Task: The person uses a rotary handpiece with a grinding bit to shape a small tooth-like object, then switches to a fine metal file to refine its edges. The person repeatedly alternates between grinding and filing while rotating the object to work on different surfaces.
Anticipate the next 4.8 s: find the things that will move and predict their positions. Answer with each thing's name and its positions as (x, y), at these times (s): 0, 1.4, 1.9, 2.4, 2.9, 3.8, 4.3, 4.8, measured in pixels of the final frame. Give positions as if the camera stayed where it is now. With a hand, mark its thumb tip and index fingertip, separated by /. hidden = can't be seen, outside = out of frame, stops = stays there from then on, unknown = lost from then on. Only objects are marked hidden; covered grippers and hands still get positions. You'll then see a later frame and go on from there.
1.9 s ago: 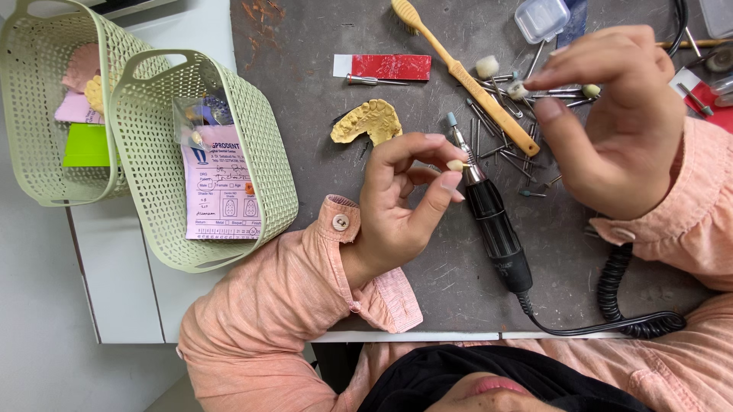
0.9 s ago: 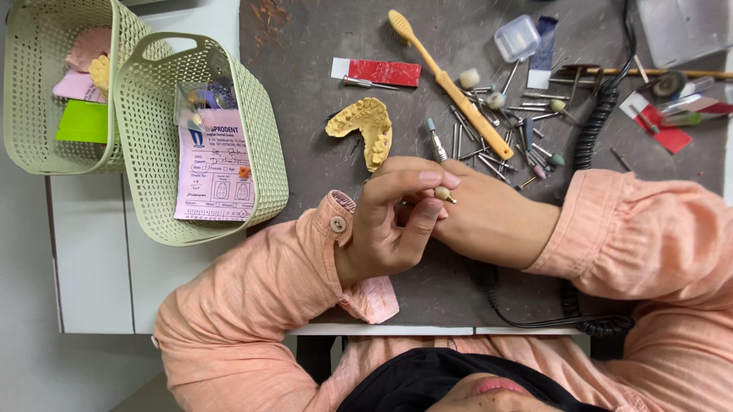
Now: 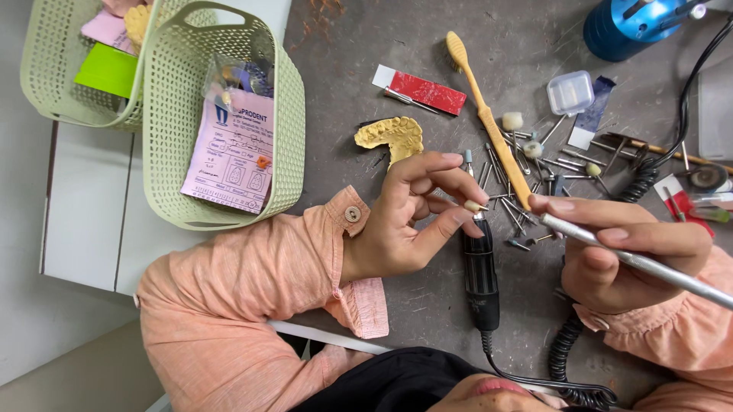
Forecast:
small tooth crown on a post: (473, 206) (490, 219) (489, 221) (487, 218) (486, 213) (481, 211) (484, 214) (485, 216)
silver craft knife: (628, 257) (614, 275) (616, 284) (613, 290) (612, 291) (601, 296) (601, 279) (596, 278)
left hand: (463, 215)/(451, 161) (477, 227)/(473, 181) (477, 229)/(473, 184) (476, 228)/(472, 185) (473, 219)/(472, 179) (475, 230)/(471, 189) (474, 234)/(474, 191) (478, 235)/(481, 191)
right hand: (596, 243)/(615, 225) (569, 247)/(573, 246) (572, 257)/(563, 252) (566, 263)/(605, 259) (562, 257)/(603, 253) (549, 270)/(576, 251) (552, 265)/(587, 252) (551, 258)/(584, 248)

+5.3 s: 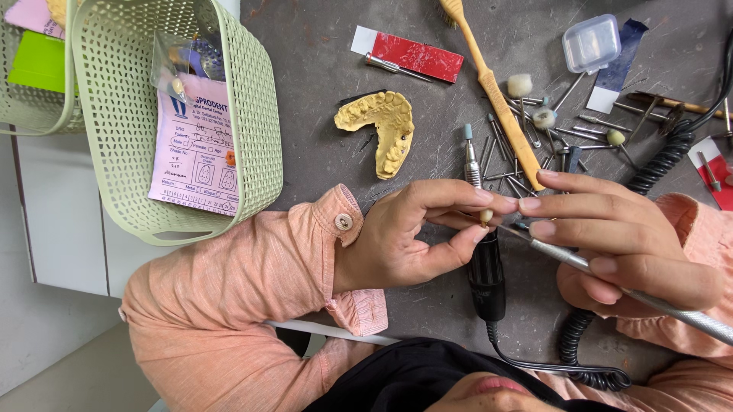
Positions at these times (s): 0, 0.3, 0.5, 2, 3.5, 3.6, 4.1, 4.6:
small tooth crown on a post: (486, 216) (485, 218) (485, 218) (485, 219) (488, 196) stops
silver craft knife: (616, 284) (616, 284) (615, 284) (614, 283) (593, 264) (584, 257) (618, 291) (593, 298)
left hand: (477, 236)/(475, 197) (477, 238)/(474, 199) (477, 238)/(475, 199) (478, 241)/(473, 199) (470, 208)/(479, 188) (470, 205)/(487, 175) (474, 204)/(496, 161) (474, 206)/(495, 165)
right hand: (566, 258)/(606, 253) (567, 266)/(602, 254) (568, 264)/(607, 255) (580, 273)/(598, 252) (546, 249)/(550, 243) (537, 234)/(545, 239) (583, 309)/(570, 256) (547, 315)/(531, 256)

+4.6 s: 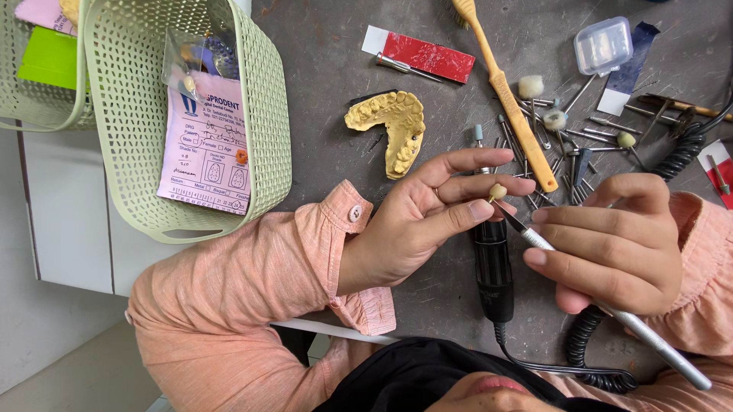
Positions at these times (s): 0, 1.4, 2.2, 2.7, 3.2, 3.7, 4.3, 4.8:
left hand: (481, 204)/(502, 164) (481, 203)/(501, 167) (481, 206)/(499, 167) (484, 219)/(489, 169) (487, 222)/(488, 169) (476, 209)/(490, 167) (476, 209)/(494, 171) (476, 212)/(494, 171)

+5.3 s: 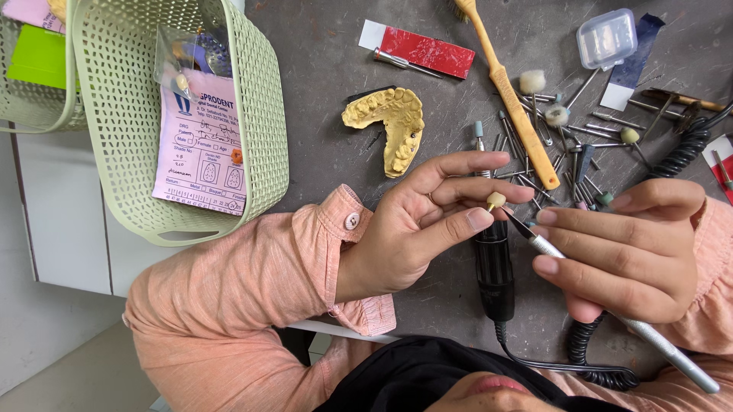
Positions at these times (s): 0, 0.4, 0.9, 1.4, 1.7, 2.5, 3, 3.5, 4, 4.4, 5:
small tooth crown on a post: (496, 200) (494, 201) (493, 203) (488, 209) (491, 215) (498, 225) (498, 228) (498, 230) (499, 231) (497, 228) (499, 220)
silver craft knife: (607, 296) (607, 297) (602, 301) (631, 280) (619, 286) (612, 306) (609, 306) (609, 307) (610, 308) (611, 309) (607, 297)
left hand: (480, 214)/(496, 167) (481, 217)/(493, 166) (481, 220)/(492, 167) (473, 208)/(494, 179) (476, 210)/(486, 209) (481, 226)/(489, 223) (481, 226)/(492, 226) (481, 228)/(494, 230) (482, 227)/(495, 229) (479, 225)/(490, 226) (480, 222)/(483, 217)
right hand: (567, 320)/(545, 263) (567, 323)/(544, 264) (563, 320)/(543, 265) (601, 281)/(585, 250) (585, 267)/(592, 263) (564, 290)/(575, 267) (562, 297)/(574, 270) (561, 295)/(576, 272) (560, 298)/(576, 272) (564, 295)/(576, 273) (569, 279)/(586, 277)

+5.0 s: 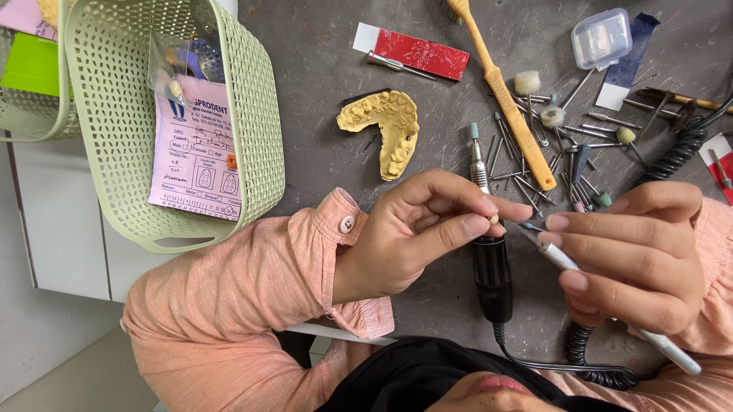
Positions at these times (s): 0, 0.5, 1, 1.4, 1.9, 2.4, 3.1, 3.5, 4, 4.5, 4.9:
small tooth crown on a post: (494, 219) (491, 212) (490, 220) (491, 225) (491, 225) (492, 226) (493, 224) (493, 225) (492, 224) (492, 225) (477, 183)
silver craft knife: (602, 295) (601, 292) (614, 265) (611, 272) (611, 274) (616, 263) (612, 277) (610, 278) (608, 280) (609, 276) (639, 263)
left hand: (475, 221)/(478, 216) (480, 234)/(473, 181) (489, 244)/(476, 169) (492, 249)/(479, 180) (494, 252)/(486, 178) (490, 254)/(484, 173) (487, 247)/(487, 155) (488, 248)/(491, 162) (481, 245)/(491, 169) (481, 247)/(491, 168) (488, 204)/(466, 114)
right hand: (565, 277)/(582, 276) (560, 275)/(574, 266) (583, 274)/(582, 245) (597, 293)/(580, 261) (611, 291)/(590, 262) (584, 273)/(598, 260) (623, 313)/(593, 268) (618, 315)/(590, 270) (620, 320)/(589, 271) (619, 315)/(590, 269) (562, 217)/(576, 201)

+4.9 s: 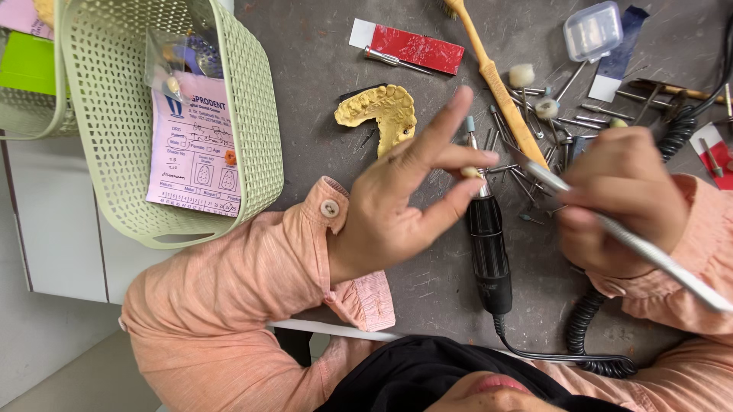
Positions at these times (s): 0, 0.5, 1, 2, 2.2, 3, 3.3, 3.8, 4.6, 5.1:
small tooth crown on a post: (471, 172) (453, 189) hidden hidden hidden (555, 218) (563, 160) (540, 152) (557, 196) (556, 200)
silver craft knife: (624, 235) (445, 209) stops
black rotary handpiece: (487, 235) (487, 235) (487, 235) (487, 235) (487, 235) (487, 235) (487, 235) (567, 261) (731, 363) (730, 369)
left hand: (482, 194)/(457, 102) (462, 200)/(430, 125) (316, 264)/(262, 218) (182, 354)/(169, 343) (246, 266)/(242, 247) (544, 229)/(569, 210) (550, 178)/(579, 144) (527, 171)/(555, 134) (547, 208)/(574, 187) (545, 212)/(568, 191)
right hand: (556, 207)/(568, 191) (481, 202)/(487, 188) (349, 259)/(335, 256) outside (302, 279)/(293, 281) (562, 190)/(605, 200) (598, 169)/(605, 151) (571, 199)/(548, 196) (606, 313)/(717, 291) (602, 307)/(687, 300)

